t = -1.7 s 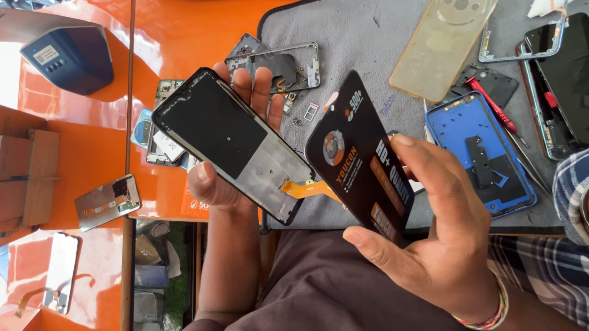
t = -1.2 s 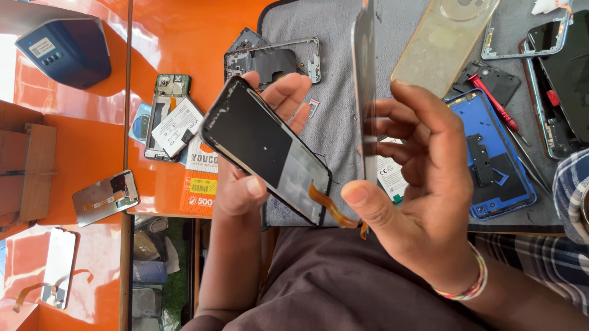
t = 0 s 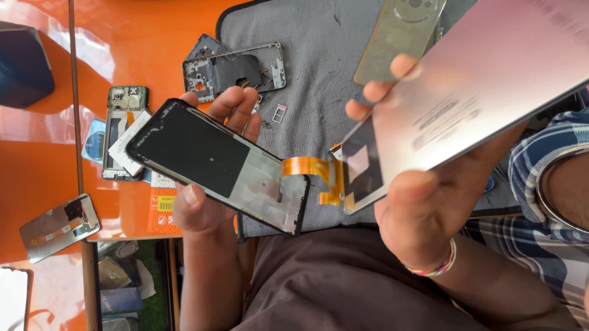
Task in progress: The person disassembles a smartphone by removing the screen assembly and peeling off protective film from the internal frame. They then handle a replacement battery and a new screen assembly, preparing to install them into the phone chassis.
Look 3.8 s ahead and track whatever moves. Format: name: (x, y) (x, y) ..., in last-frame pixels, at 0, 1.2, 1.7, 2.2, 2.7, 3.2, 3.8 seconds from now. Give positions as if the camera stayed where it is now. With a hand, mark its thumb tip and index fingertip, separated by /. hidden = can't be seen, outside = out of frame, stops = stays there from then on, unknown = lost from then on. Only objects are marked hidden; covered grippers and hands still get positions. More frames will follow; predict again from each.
black smartphone chassis: (219, 167) (215, 163) (219, 168) (226, 175) (224, 183) (219, 179) (183, 195)
replacement screen with YOUCON film: (465, 101) (317, 144) (317, 115) (429, 97) (385, 116) (343, 132) (230, 160)
left hand: (198, 189)/(192, 92) (205, 194)/(176, 96) (208, 199)/(182, 93) (211, 211)/(194, 105) (203, 220)/(189, 109) (199, 215)/(187, 104) (211, 219)/(210, 105)
right hand: (412, 180)/(510, 82) (304, 215)/(353, 119) (300, 198)/(364, 101) (339, 211)/(449, 92) (315, 233)/(406, 109) (298, 247)/(369, 132) (252, 244)/(269, 159)

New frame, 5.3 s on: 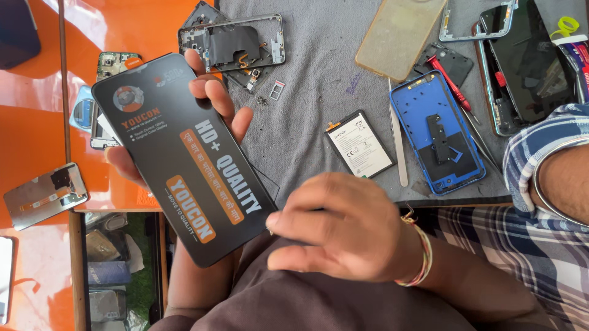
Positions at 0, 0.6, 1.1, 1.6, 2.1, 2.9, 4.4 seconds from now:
black smartphone chassis: (184, 161) (186, 166) (203, 155) (225, 121) (270, 88) (238, 132) (240, 155)
replacement screen with YOUCON film: (186, 158) (187, 164) (203, 152) (225, 112) hidden hidden hidden
left hand: (113, 163)/(190, 88) (114, 165)/(198, 92) (146, 157)/(208, 78) (214, 111)/(208, 57) (203, 78)/(226, 41) (166, 117)/(255, 82) (180, 132)/(249, 101)
right hand: (275, 258)/(279, 211) (288, 235)/(295, 223) (245, 270)/(239, 200) (283, 197)/(281, 155) (331, 142)/(315, 121) (305, 223)/(303, 181) (261, 224)/(258, 204)

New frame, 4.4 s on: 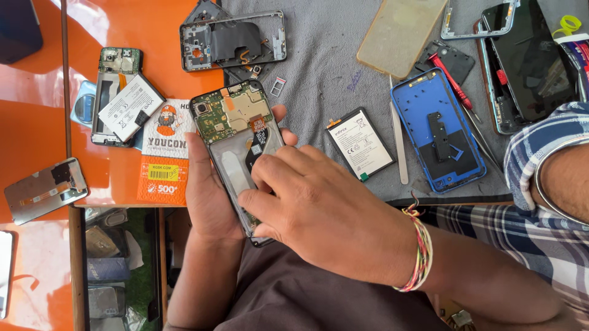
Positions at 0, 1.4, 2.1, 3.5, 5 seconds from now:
black smartphone chassis: (241, 156) (249, 160) (254, 159) (259, 160) (262, 168)
left hand: (181, 133)/(250, 101) (179, 124)/(281, 112) (188, 114)/(289, 108) (197, 117)/(292, 108) (200, 120)/(299, 118)
right hand: (262, 226)/(259, 206) (299, 245)/(302, 234) (309, 242)/(311, 236) (299, 241)/(297, 230) (295, 248)/(290, 229)

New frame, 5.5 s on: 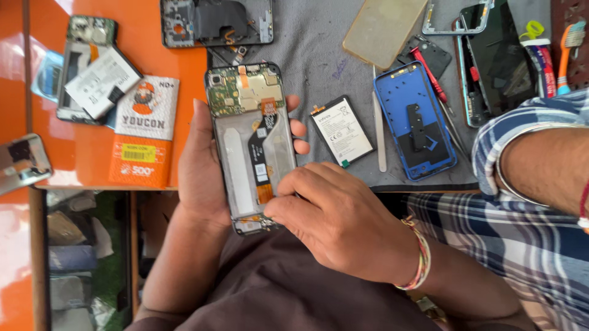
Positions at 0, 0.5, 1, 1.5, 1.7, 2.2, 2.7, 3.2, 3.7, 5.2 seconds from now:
black smartphone chassis: (252, 147) (248, 140) (236, 134) (232, 129) (235, 131) (240, 140) (246, 127) (230, 128) (217, 139) (225, 134)
left hand: (192, 99)/(289, 100) (183, 102)/(279, 91) (167, 111)/(258, 86) (151, 117)/(243, 78) (151, 119)/(243, 78) (165, 102)/(269, 87) (181, 80)/(279, 75) (144, 97)/(254, 80) (129, 115)/(240, 92) (270, 218)/(271, 115)
right hand: (277, 223)/(274, 212) (258, 228)/(256, 209) (259, 224)/(269, 220) (256, 230)/(264, 225) (259, 235)/(257, 221) (290, 220)/(280, 203) (278, 227)/(269, 210) (303, 197)/(284, 190) (278, 206)/(271, 204) (295, 206)/(278, 195)

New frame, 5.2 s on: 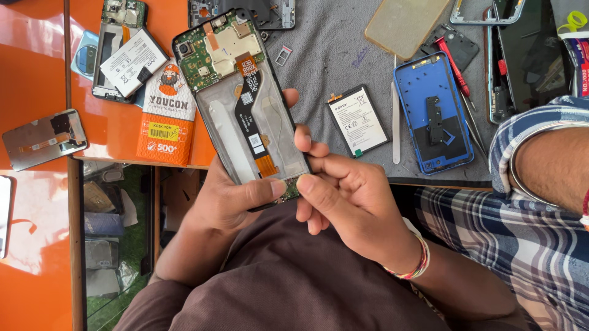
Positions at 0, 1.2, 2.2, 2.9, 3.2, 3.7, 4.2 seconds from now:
left hand: (280, 192)/(288, 94) (265, 209)/(277, 102) (264, 198)/(275, 95) (274, 183)/(276, 84) (272, 180)/(277, 84) (269, 180)/(276, 83) (266, 197)/(273, 93)
right hand: (305, 184)/(290, 173) (288, 217)/(291, 173) (300, 193)/(297, 169) (303, 176)/(304, 156) (298, 179)/(306, 152) (299, 170)/(300, 150) (312, 171)/(317, 161)

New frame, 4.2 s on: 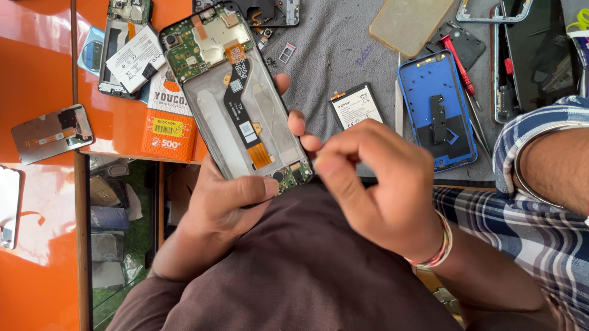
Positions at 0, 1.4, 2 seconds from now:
black smartphone chassis: (236, 101) (279, 186) (281, 184)
left hand: (268, 192)/(276, 88) (252, 161)/(291, 112) (257, 162)/(289, 117)
right hand: (314, 166)/(320, 156) (334, 175)/(340, 175) (290, 167)/(295, 160)

